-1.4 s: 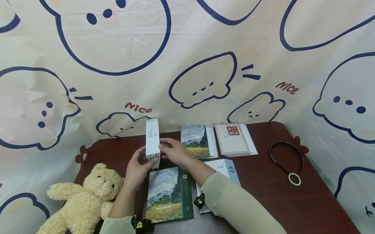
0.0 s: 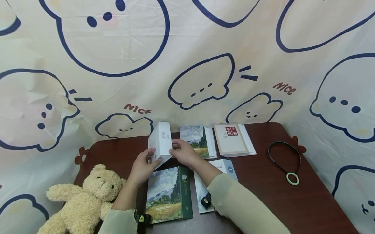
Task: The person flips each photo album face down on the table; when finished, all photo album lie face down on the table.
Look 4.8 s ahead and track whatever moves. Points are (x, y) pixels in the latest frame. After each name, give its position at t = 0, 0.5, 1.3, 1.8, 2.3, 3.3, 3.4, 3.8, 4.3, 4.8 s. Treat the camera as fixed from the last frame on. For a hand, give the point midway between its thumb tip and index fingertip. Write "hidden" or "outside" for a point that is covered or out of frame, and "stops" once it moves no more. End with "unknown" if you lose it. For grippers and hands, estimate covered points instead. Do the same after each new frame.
left hand: (154, 154) (153, 156) (152, 159) (152, 162) (155, 160) (175, 150) (177, 150) (179, 149) stops
right hand: (166, 146) (166, 149) (167, 153) (170, 152) (174, 150) (190, 146) (192, 145) (196, 145) (199, 145) (199, 146)

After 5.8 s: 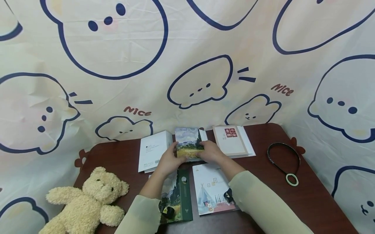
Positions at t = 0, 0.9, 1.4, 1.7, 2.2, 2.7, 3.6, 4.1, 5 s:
green landscape painting photo album: (189, 143) (185, 139) (184, 138) (182, 138) (179, 138) (177, 138) (180, 137) (183, 137) (189, 139)
left hand: (178, 148) (174, 145) (174, 143) (174, 142) (174, 142) (174, 141) (177, 144) (180, 145) (185, 153)
right hand: (194, 148) (189, 147) (186, 147) (184, 148) (182, 148) (179, 148) (181, 143) (185, 138) (194, 136)

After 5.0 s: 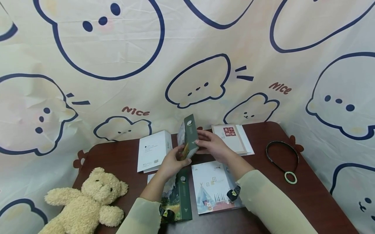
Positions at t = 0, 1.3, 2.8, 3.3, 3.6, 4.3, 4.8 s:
left hand: (184, 152) (186, 157) (185, 154) (193, 150) (201, 149) (212, 148) (214, 147)
right hand: (192, 136) (203, 144) (203, 150) (211, 145) (219, 144) (229, 143) (235, 144)

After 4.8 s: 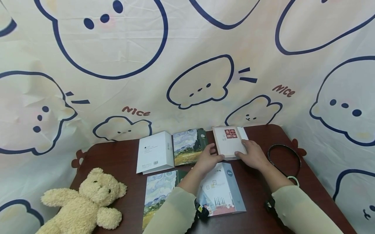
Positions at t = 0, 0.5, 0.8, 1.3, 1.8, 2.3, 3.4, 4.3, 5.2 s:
beige photo album with red characters: (230, 142) (230, 142) (229, 142) (227, 143) (227, 141) (226, 140) (219, 137) (219, 137) (224, 136)
right hand: (236, 146) (237, 147) (236, 148) (234, 148) (232, 148) (229, 147) (221, 147) (219, 144) (227, 139)

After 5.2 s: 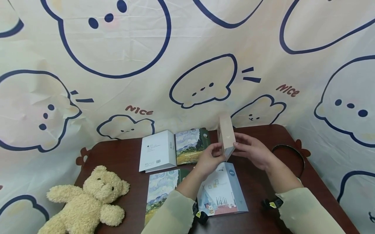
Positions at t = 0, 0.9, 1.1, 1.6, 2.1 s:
beige photo album with red characters: (226, 136) (232, 137) (233, 138) (234, 139) (234, 142)
left hand: (221, 150) (225, 157) stops
right hand: (229, 139) (239, 140) (241, 141) (247, 143) (250, 147)

